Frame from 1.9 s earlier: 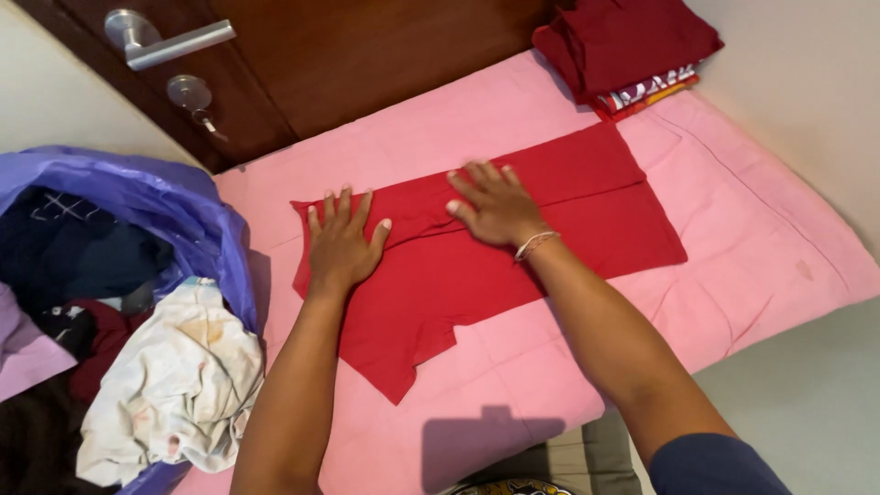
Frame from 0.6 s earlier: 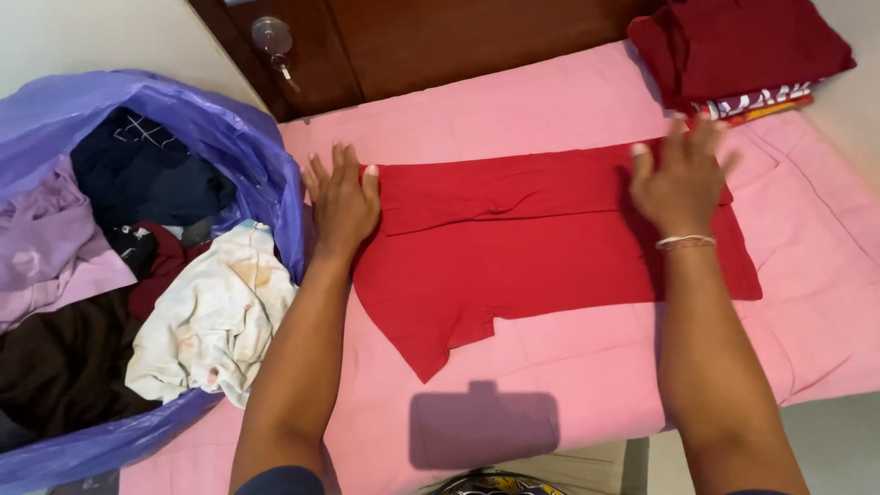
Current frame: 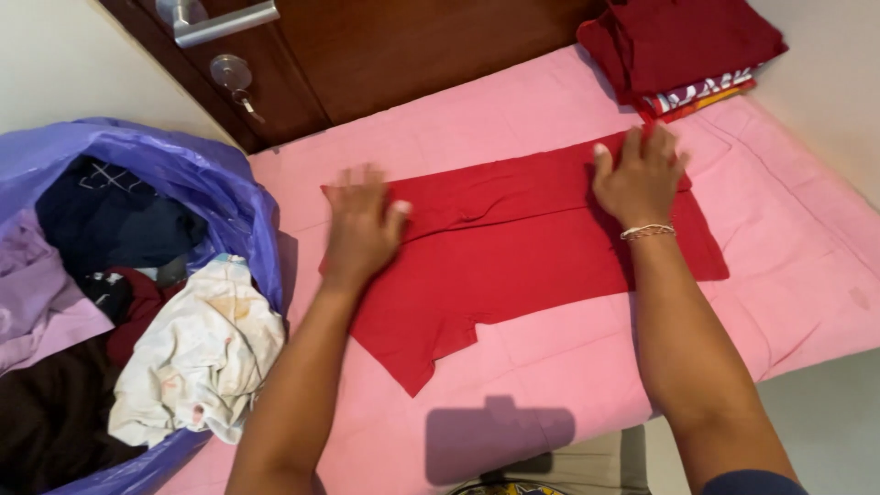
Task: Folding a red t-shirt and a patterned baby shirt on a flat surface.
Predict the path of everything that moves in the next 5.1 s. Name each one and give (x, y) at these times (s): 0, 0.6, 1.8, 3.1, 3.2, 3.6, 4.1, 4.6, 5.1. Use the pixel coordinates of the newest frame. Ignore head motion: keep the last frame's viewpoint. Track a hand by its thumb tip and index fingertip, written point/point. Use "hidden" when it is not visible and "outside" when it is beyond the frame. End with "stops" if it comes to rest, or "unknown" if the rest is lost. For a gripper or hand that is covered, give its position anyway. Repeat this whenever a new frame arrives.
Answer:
red t-shirt: (509, 241) (509, 241) (509, 241) (516, 231) (516, 217) (509, 209) (510, 208) (504, 205) (513, 205)
left hand: (405, 204)/(384, 170) (460, 238)/(452, 189) (447, 253)/(433, 202) (355, 278)/(370, 263) (352, 229)/(363, 221) (378, 220)/(369, 195) (347, 197)/(345, 189) (367, 236)/(325, 200) (370, 245)/(356, 209)
right hand: (596, 148)/(635, 128) (612, 158)/(653, 137) (554, 210)/(570, 172) (707, 229)/(700, 225) (698, 199)/(695, 192) (680, 174)/(684, 185) (697, 167)/(697, 173) (702, 177)/(708, 175) (692, 184)/(697, 165)

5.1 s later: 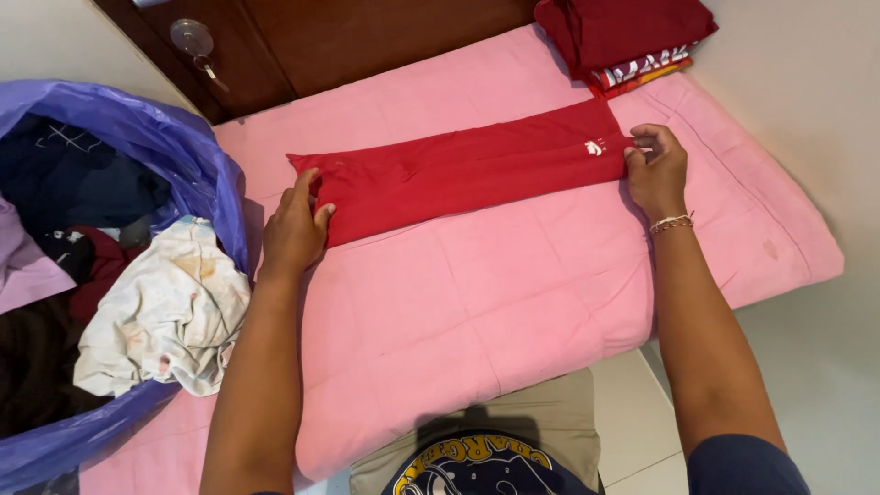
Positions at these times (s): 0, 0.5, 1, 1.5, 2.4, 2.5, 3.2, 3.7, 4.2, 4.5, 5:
red t-shirt: (467, 169) (465, 168) (461, 164) (461, 161) (450, 168) (446, 166) (458, 162) stops
left hand: (330, 207)/(315, 172) (348, 172)/(328, 165) (333, 156)/(327, 151) (439, 190)/(440, 161) (333, 168)/(316, 133) (333, 169)/(316, 137) (342, 163)/(329, 157) (333, 185)/(336, 165) (326, 182)/(331, 175) (323, 176)/(328, 176) (374, 186)/(368, 159)
right hand: (630, 149)/(634, 131) (602, 132)/(613, 119) (608, 125)/(624, 96) (492, 158)/(498, 137) (481, 153)/(485, 135) (429, 164)/(433, 138) (401, 163)/(405, 158) (400, 174)/(392, 153) (407, 173)/(400, 165) (413, 181)/(397, 176) (405, 193)/(404, 151)

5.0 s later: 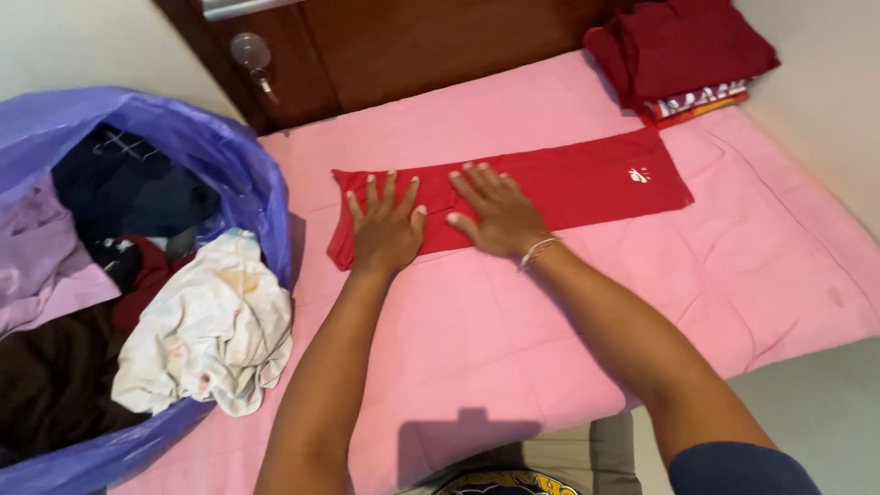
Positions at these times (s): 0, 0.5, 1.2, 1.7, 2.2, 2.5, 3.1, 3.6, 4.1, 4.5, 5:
red t-shirt: (529, 193) (529, 193) (529, 193) (529, 193) (529, 193) (529, 193) (529, 193) (529, 193) (514, 189) (507, 192) (469, 188)
left hand: (421, 210)/(415, 181) (449, 191)/(438, 161) (418, 186)/(401, 159) (393, 176)/(360, 145) (444, 201)/(422, 172) (504, 227)/(497, 183) (458, 188)/(437, 157) (430, 192)/(406, 167) (451, 205)/(430, 174) stops
right hand: (452, 217)/(452, 175) (577, 152)/(610, 125) (599, 149)/(635, 130) (589, 148)/(620, 123) (618, 142)/(643, 123) (504, 203)/(506, 164) (592, 150)/(623, 124) (618, 146)/(637, 128) (646, 159)/(669, 164) (652, 163)/(664, 158) (556, 156)/(555, 147)

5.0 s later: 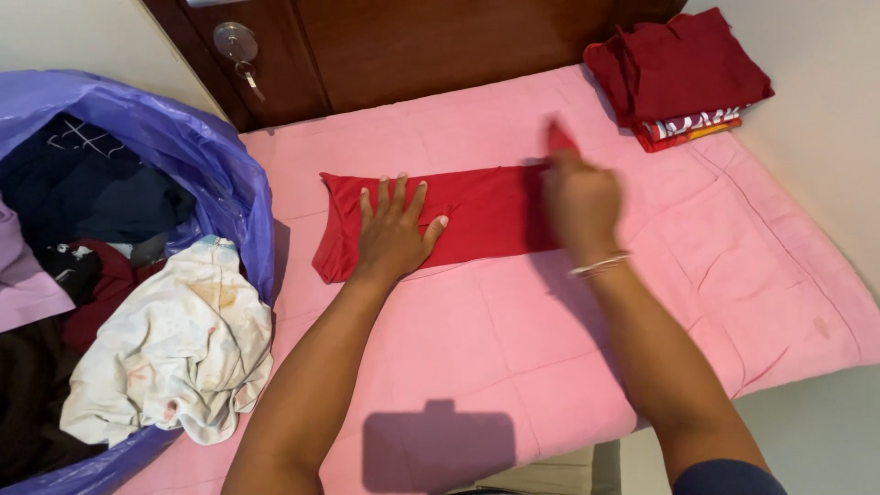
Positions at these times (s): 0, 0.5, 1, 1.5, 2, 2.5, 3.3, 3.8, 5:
red t-shirt: (474, 213) (455, 219) (456, 221) (462, 217) (456, 216) stops
left hand: (444, 220)/(422, 186) (445, 221)/(423, 187) (524, 207)/(520, 174) (515, 228)/(500, 185) (487, 234)/(473, 183) (489, 208)/(475, 210) (465, 204)/(464, 214) (480, 189)/(472, 174) (491, 233)/(477, 212)
right hand: (555, 176)/(555, 167) (483, 206)/(481, 193) (549, 206)/(556, 166) (565, 214)/(566, 170) (579, 239)/(577, 182) (526, 260)/(529, 164) (543, 254)/(548, 158) stops

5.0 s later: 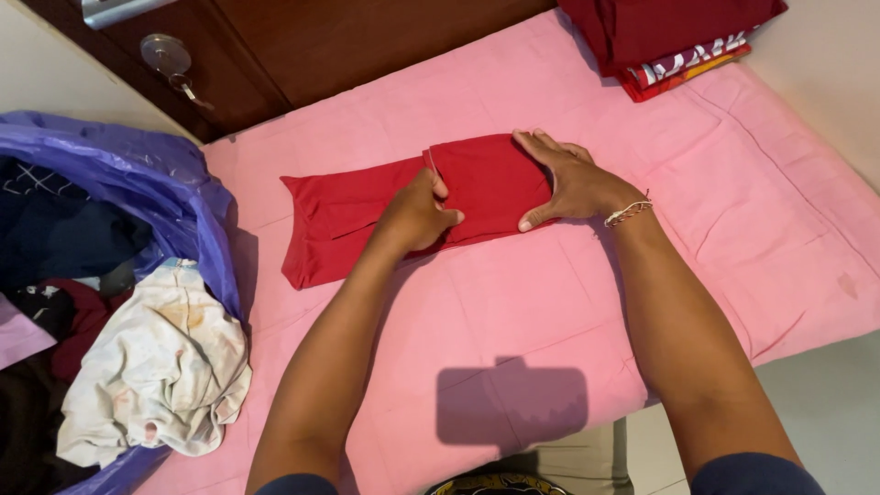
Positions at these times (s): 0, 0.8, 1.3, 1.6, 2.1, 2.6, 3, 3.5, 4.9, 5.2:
red t-shirt: (419, 206) (418, 212) (418, 213) (414, 210) (415, 205) (415, 205) (424, 201) (473, 202) stops
left hand: (457, 219)/(442, 197) (517, 134)/(508, 129) (528, 127)/(517, 132) (520, 123)/(514, 104) (493, 191)/(452, 153) (488, 204)/(459, 165) (458, 196)/(428, 159) (525, 216)/(502, 173) (407, 198)/(374, 168) (332, 192)/(325, 153)
right hand: (513, 238)/(515, 133) (569, 198)/(570, 204) (555, 222)/(561, 236) (556, 206)/(558, 212) (500, 173)/(509, 140) (491, 177)/(493, 144) (515, 162)/(542, 160) (578, 166)/(609, 159) (510, 176)/(523, 131) (447, 217)/(445, 180)

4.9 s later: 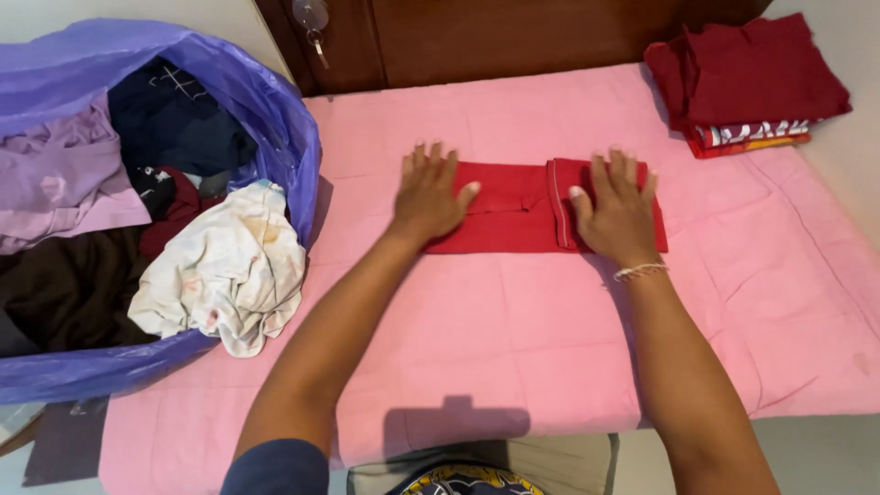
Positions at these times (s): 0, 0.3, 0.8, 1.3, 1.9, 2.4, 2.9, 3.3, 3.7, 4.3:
red t-shirt: (536, 208) (534, 208) (534, 209) (531, 207) (533, 209) (533, 209) (528, 209) (526, 209) (510, 207) (455, 201)
left hand: (478, 185)/(452, 153) (413, 163)/(417, 128) (425, 164)/(423, 159) (438, 177)/(444, 160) (473, 203)/(472, 172) (493, 222)/(499, 189) (489, 224)/(495, 193) (491, 222)/(500, 197) (437, 120)/(467, 145) (439, 172)/(442, 165)
right hand: (575, 190)/(596, 153) (512, 209)/(520, 176) (396, 279)/(415, 221) (374, 319)/(391, 243) (474, 205)/(499, 173) (560, 184)/(583, 165) (626, 203)/(643, 200) (635, 210)/(648, 219) (597, 156)/(613, 146) (484, 202)/(496, 183)

